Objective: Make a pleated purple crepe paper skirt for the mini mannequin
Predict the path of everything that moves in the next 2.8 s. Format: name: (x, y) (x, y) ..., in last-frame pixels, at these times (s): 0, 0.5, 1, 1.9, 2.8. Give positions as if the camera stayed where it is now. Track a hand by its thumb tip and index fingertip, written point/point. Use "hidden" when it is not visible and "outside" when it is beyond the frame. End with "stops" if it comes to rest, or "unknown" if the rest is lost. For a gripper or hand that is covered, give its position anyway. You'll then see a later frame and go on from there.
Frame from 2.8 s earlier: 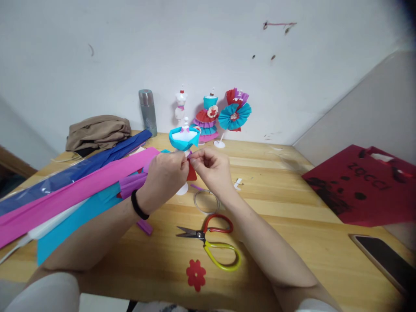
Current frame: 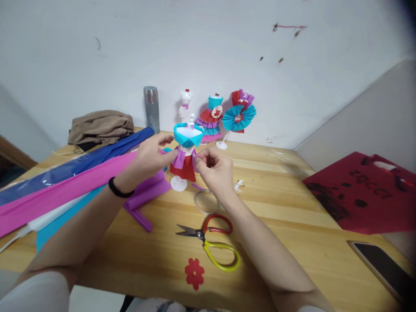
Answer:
left hand: (179, 151)/(179, 145) (194, 156)/(194, 147) (196, 157)/(191, 149) (188, 156)/(188, 154) (192, 158)/(192, 154)

